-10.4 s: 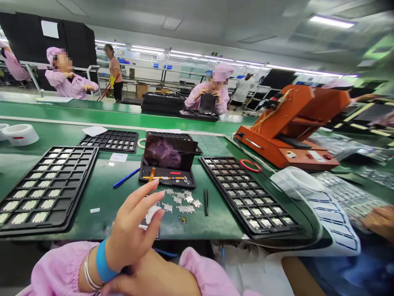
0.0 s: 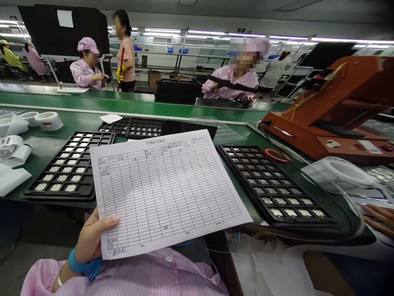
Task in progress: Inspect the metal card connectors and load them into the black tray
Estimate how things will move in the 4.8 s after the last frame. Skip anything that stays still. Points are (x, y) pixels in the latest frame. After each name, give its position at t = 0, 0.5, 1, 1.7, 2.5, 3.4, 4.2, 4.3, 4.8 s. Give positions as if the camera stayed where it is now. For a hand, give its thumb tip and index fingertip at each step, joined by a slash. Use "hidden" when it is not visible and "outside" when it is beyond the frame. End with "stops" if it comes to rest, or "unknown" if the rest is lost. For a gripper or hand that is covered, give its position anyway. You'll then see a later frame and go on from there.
printed paper form: (165, 191) (126, 182) (156, 225) (158, 200) (147, 194) (143, 194) stops
clear ballpoint pen with blue end: hidden hidden hidden (211, 206) (193, 197) (150, 233) (153, 231) (160, 222) (185, 233)
blue pen cap: hidden hidden hidden (211, 202) (192, 194) (143, 232) (141, 230) (135, 225) (123, 212)
left hand: (118, 214)/(114, 194) (95, 208)/(94, 191) (104, 226)/(107, 208) (112, 209)/(111, 193) (105, 204)/(105, 192) (140, 239)/(148, 230) (136, 234)/(144, 230) (130, 227)/(136, 226) (124, 213)/(128, 209)

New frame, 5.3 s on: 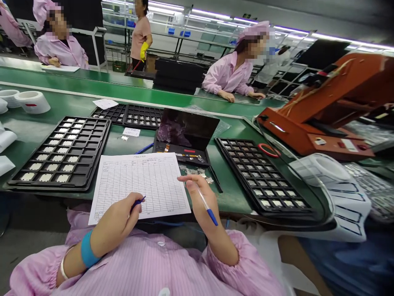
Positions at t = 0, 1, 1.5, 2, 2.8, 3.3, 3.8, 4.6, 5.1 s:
clear ballpoint pen with blue end: (205, 203) (163, 161) (161, 162) (162, 161) (161, 162) (162, 161) (160, 161) (162, 162) (184, 175)
blue pen cap: (138, 202) (136, 196) (136, 197) (138, 189) (137, 188) (138, 188) (138, 188) (137, 189) (135, 200)
left hand: (137, 205)/(142, 201) (138, 195)/(136, 179) (140, 194)/(135, 177) (144, 193)/(136, 171) (145, 193)/(136, 170) (145, 193)/(136, 170) (145, 193)/(136, 170) (145, 193)/(136, 170) (142, 194)/(143, 189)
right hand: (189, 180)/(184, 179) (140, 155)/(148, 165) (139, 156)/(146, 164) (142, 157)/(148, 166) (141, 158)/(147, 167) (143, 158)/(148, 166) (141, 159)/(147, 167) (144, 157)/(149, 166) (168, 149)/(165, 155)

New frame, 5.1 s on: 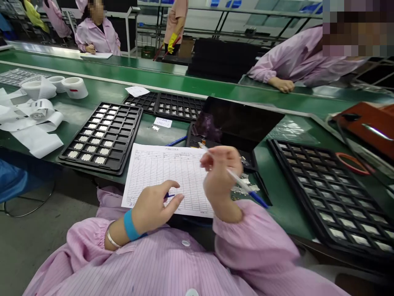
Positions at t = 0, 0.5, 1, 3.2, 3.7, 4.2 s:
printed paper form: (169, 177) (169, 177) (169, 177) hidden (177, 178) (166, 183)
clear ballpoint pen with blue end: (240, 182) (263, 257) (242, 260) (228, 224) (221, 219) (223, 214)
blue pen cap: (167, 196) (164, 209) (180, 232) (221, 217) (215, 212) (219, 210)
left hand: (177, 191)/(176, 186) (169, 211)/(170, 192) (180, 232)/(184, 229) unknown
right hand: (221, 146)/(212, 154) (267, 246)/(249, 231) (210, 226)/(200, 238) (231, 230)/(227, 217) (225, 218)/(226, 207) (223, 208)/(226, 202)

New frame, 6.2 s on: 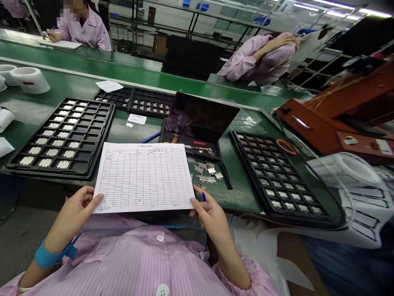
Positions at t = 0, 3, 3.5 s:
clear ballpoint pen with blue end: (204, 200) (278, 206) (273, 205)
blue pen cap: (204, 197) (277, 200) (273, 200)
right hand: (192, 197)/(193, 187) (268, 205)/(269, 208) (267, 205)/(269, 210)

